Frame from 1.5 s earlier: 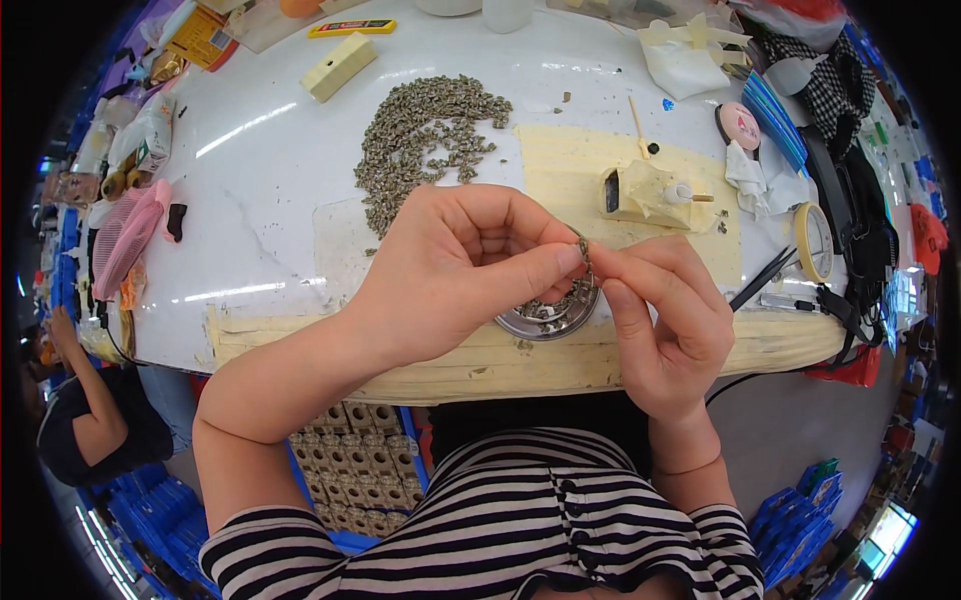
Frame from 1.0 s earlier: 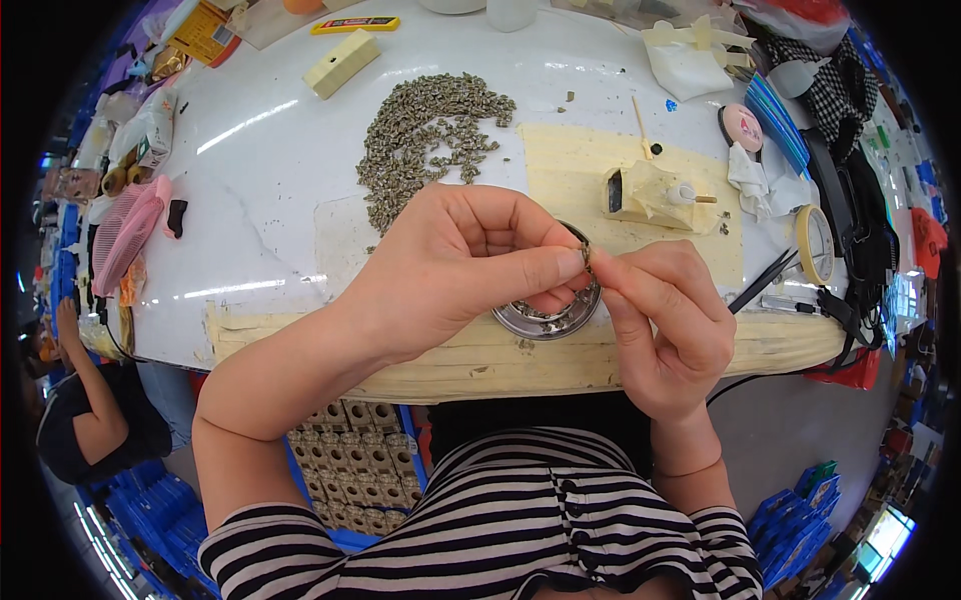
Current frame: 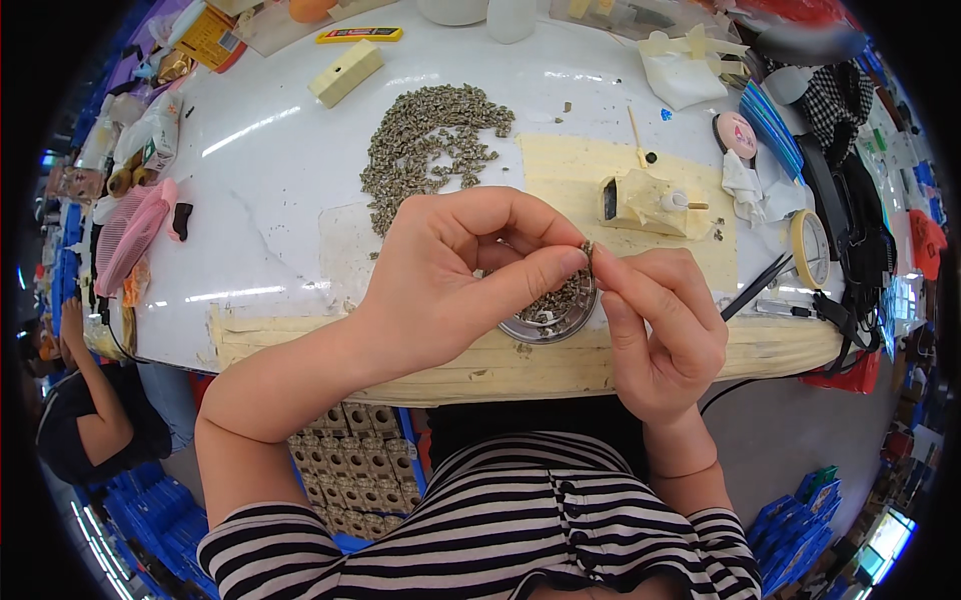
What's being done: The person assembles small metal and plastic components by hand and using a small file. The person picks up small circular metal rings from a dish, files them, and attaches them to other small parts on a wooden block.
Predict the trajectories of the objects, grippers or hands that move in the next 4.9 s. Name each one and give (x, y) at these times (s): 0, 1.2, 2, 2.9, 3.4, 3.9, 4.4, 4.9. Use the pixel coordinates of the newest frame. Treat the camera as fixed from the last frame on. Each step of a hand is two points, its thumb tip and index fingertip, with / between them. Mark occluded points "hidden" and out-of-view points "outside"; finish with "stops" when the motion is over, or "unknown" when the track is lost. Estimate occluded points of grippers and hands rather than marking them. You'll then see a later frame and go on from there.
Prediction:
small metal part: (587, 252) (583, 276) (581, 276) (588, 287) (591, 295) (594, 293) hidden hidden
left hand: (561, 267)/(569, 246) (555, 283)/(574, 265) (550, 283)/(562, 267) (559, 296)/(575, 286) (559, 296)/(576, 286) (560, 298)/(584, 284) (576, 350)/(591, 342) (570, 293)/(581, 276)

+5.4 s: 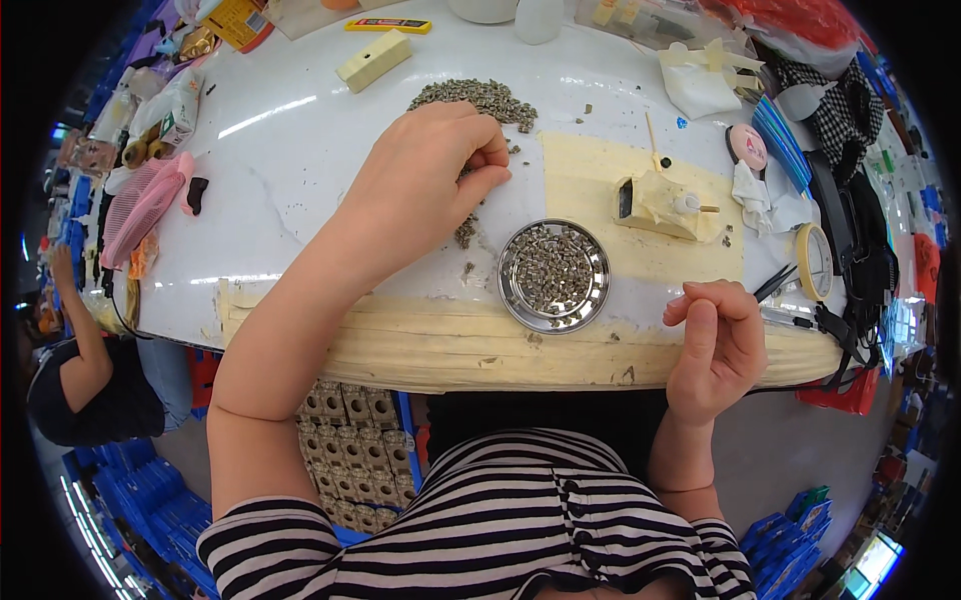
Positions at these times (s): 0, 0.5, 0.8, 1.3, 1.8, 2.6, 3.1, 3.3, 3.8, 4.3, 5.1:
small metal part: hidden (603, 261) (606, 268) (616, 278) (615, 282) (606, 266) (609, 271) (612, 276) stops
left hand: (497, 173)/(486, 160) (588, 285)/(587, 241) (594, 296)/(591, 256) (588, 283)/(607, 259) (586, 284)/(602, 268) (575, 271)/(591, 254) (581, 275)/(598, 254) (579, 275)/(603, 258) (577, 281)/(603, 263) stops
right hand: (689, 300)/(688, 290) (618, 292)/(622, 266) (607, 285)/(614, 267) (612, 289)/(619, 281) (616, 285)/(612, 283) (610, 288)/(617, 257) (616, 287)/(617, 272) (611, 285)/(609, 270) stops

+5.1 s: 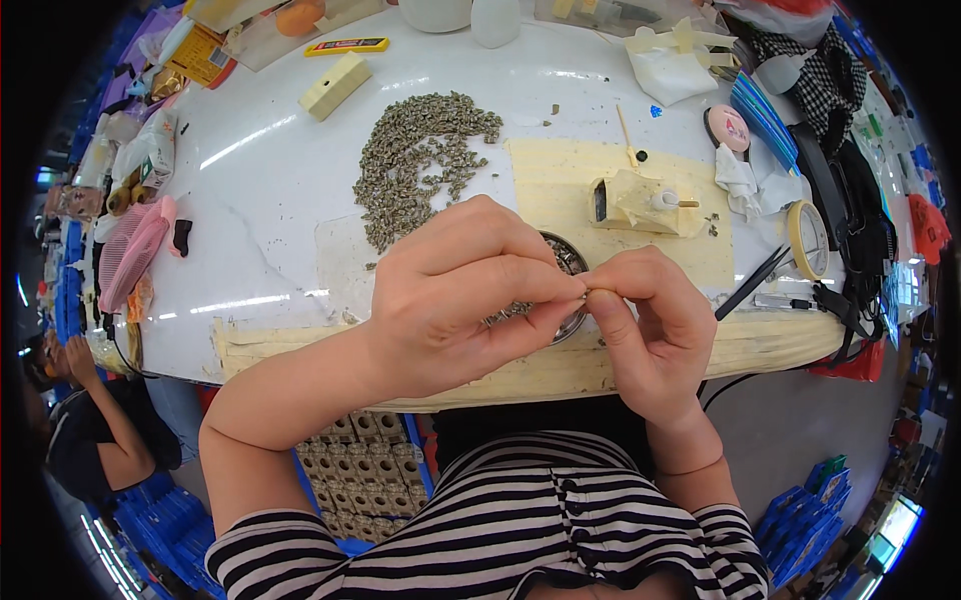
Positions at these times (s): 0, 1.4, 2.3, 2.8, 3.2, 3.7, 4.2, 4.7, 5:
small metal part: (584, 292) (590, 292) (578, 272) (575, 273) (573, 270) (579, 275) stops
thin needle file with tan handle: (686, 202) (686, 202) (686, 202) (686, 202) (702, 214) (641, 275) (636, 277) (636, 278) (676, 269)
left hand: (549, 296)/(572, 282) (558, 297)/(580, 277) (546, 275)/(560, 261) (545, 275)/(561, 265) (545, 276)/(558, 264) (551, 289)/(560, 272) stops
right hand: (586, 295)/(585, 285) (596, 291)/(597, 280) (592, 308)/(592, 261) (702, 239)/(721, 209) (708, 233)/(725, 218) (665, 281)/(658, 251) (648, 281)/(649, 258) (649, 281)/(650, 259) (700, 263)/(695, 244)

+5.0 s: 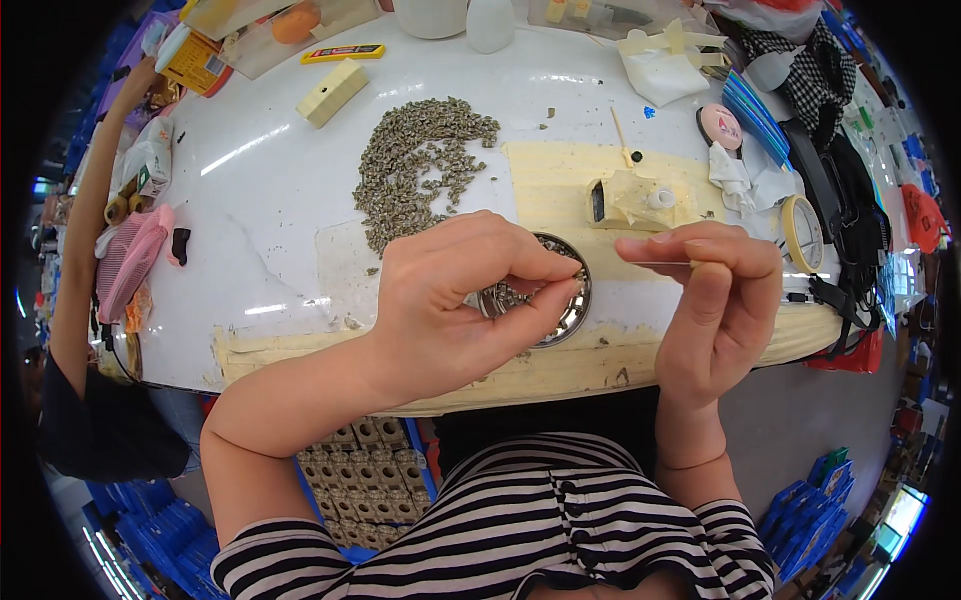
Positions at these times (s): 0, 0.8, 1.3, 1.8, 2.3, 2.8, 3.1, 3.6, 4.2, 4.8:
small metal part: (580, 274) (599, 302) (604, 299) (598, 296) (595, 293) (593, 295) (579, 290) (598, 306) (588, 289) (600, 309)
thin needle file with tan handle: (676, 264) (684, 198) stops
left hand: (549, 289)/(563, 271) (558, 307)/(588, 292) (569, 314)/(584, 298) (570, 313)/(582, 295) (560, 302)/(579, 288) (556, 300)/(578, 286) (550, 294)/(571, 280) (559, 312)/(580, 301) (559, 298)/(574, 285) (565, 314)/(585, 304)
right hand: (700, 258)/(694, 239) (591, 304)/(593, 296) (603, 297)/(609, 297) (601, 295)/(612, 295) (598, 301)/(608, 289) (585, 311)/(590, 285) (584, 310)/(594, 287) (593, 312)/(594, 294) (589, 319)/(596, 286) (598, 314)/(599, 297)

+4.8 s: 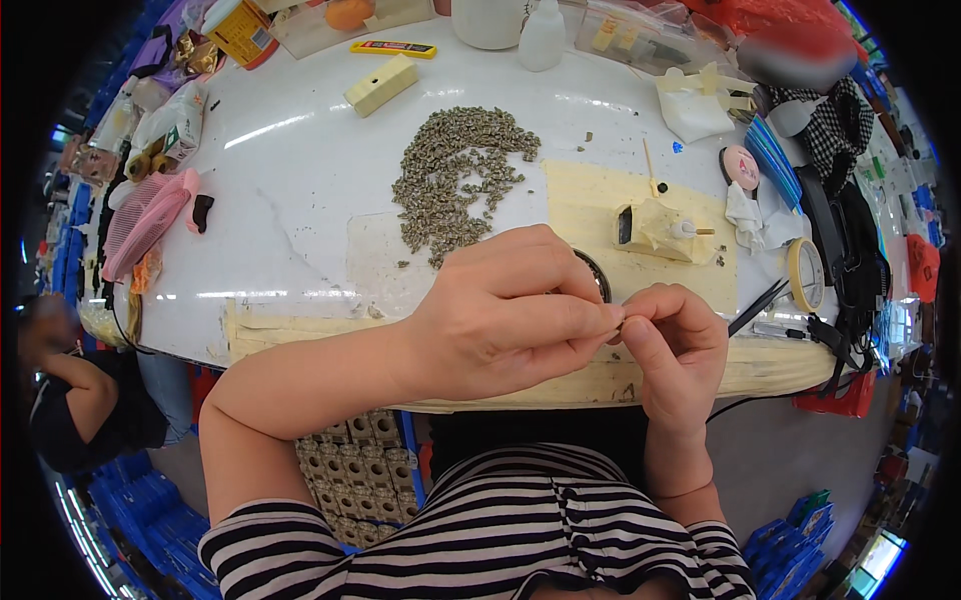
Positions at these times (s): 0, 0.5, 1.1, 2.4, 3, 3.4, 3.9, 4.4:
small metal part: (620, 324) (610, 303) (619, 316) (615, 311) (610, 300) (628, 318) (645, 298) (637, 300)
left hand: (587, 325)/(610, 317) (582, 307)/(599, 297) (585, 322)/(605, 311) (577, 313)/(605, 304) (578, 301)/(601, 292) (595, 326)/(611, 314) (609, 312)/(601, 310) (606, 314)/(595, 313)
right hand: (617, 329)/(619, 313) (601, 319)/(620, 296) (612, 326)/(625, 310) (609, 329)/(613, 299) (606, 325)/(620, 297) (625, 326)/(627, 302) (651, 313)/(650, 290) (652, 313)/(656, 293)

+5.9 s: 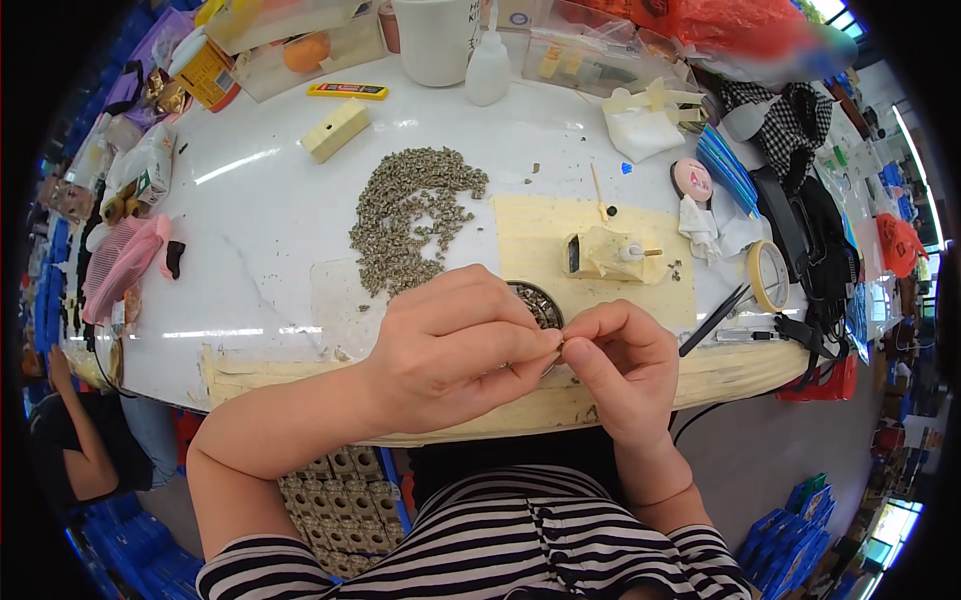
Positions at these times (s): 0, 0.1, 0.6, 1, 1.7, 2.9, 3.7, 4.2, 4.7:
small metal part: (562, 345) (559, 336) (561, 337) (560, 330) (546, 333) (540, 346) (542, 341) (550, 334) (562, 348)
right hand: (563, 354)/(566, 330) (557, 350)/(569, 327) (554, 353)/(557, 325) (561, 354)/(568, 328) (551, 356)/(558, 334) (546, 363)/(546, 340) (549, 360)/(554, 331) (552, 357)/(562, 330) (560, 355)/(558, 337)

